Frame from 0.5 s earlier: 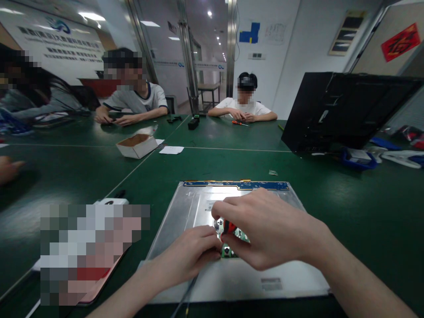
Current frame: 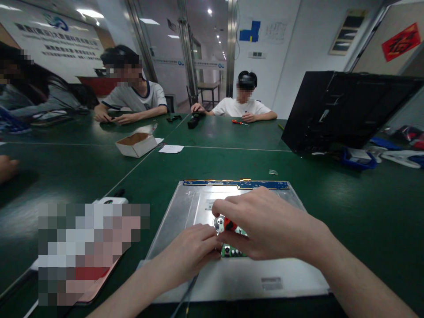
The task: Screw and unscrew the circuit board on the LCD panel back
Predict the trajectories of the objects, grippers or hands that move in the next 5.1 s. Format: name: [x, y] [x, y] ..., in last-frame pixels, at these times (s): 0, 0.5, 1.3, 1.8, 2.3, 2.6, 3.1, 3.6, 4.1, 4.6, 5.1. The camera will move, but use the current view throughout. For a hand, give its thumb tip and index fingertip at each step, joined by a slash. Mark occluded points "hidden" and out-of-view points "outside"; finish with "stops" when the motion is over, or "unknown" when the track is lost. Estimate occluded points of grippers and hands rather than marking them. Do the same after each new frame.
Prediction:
orange and black screwdriver: [229, 224] [230, 223] [229, 225] [228, 228] [229, 231] [226, 233] [227, 229] stops
right hand: [225, 234]/[226, 227] [224, 233]/[223, 224] [225, 233]/[225, 226] [229, 239]/[224, 234] [220, 238]/[230, 234] [229, 244]/[225, 237] [227, 242]/[224, 230] [224, 240]/[225, 231] [223, 243]/[225, 234] [223, 240]/[226, 231] [222, 238]/[228, 233]

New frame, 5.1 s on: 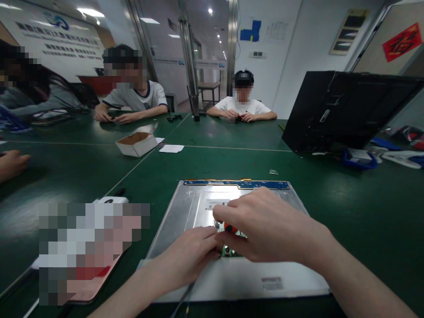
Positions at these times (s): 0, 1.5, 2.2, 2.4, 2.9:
right hand: [223, 237]/[228, 232] [225, 235]/[223, 227] [228, 244]/[223, 230] [221, 239]/[224, 226] [222, 236]/[223, 225]

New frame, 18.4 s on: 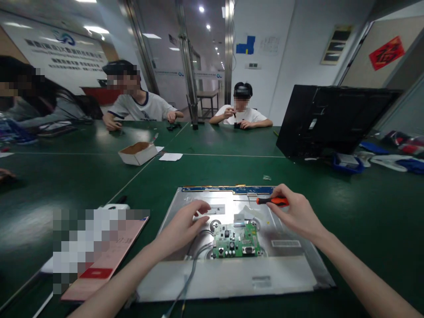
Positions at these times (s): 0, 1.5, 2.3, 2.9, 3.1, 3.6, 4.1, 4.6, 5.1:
orange and black screwdriver: [273, 201] [288, 204] [286, 205] [280, 173] [277, 175] [269, 188] [264, 193] [263, 194] [261, 199]
left hand: [208, 217]/[210, 214] [253, 220]/[255, 221] [256, 226]/[255, 224] [258, 229]/[254, 225] [255, 227]/[255, 225] [254, 225]/[255, 225] stops
right hand: [269, 202]/[272, 200] [286, 205]/[287, 203] [284, 207]/[286, 204] [270, 173]/[280, 172] [265, 179]/[275, 174] [260, 195]/[264, 188] [256, 201]/[260, 193] [255, 203]/[260, 197] [259, 206]/[257, 201]

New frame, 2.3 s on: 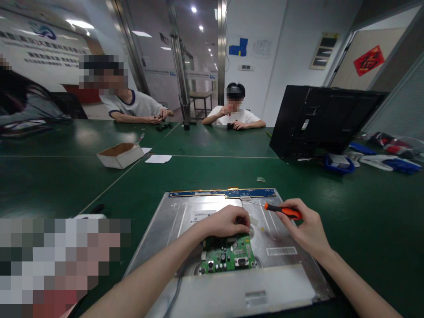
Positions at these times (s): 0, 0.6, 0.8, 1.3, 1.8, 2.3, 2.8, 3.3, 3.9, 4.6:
orange and black screwdriver: [282, 210] [275, 176] [271, 179] [263, 193] [258, 198] [257, 200] [255, 205] [255, 207] [256, 204] [256, 203]
right hand: [279, 212]/[281, 209] [265, 177]/[275, 175] [259, 184]/[270, 178] [254, 202]/[258, 193] [250, 207]/[253, 198] [249, 210]/[253, 203] [253, 213]/[251, 208] [255, 212]/[251, 210] [252, 210]/[252, 206] [255, 209]/[252, 205]

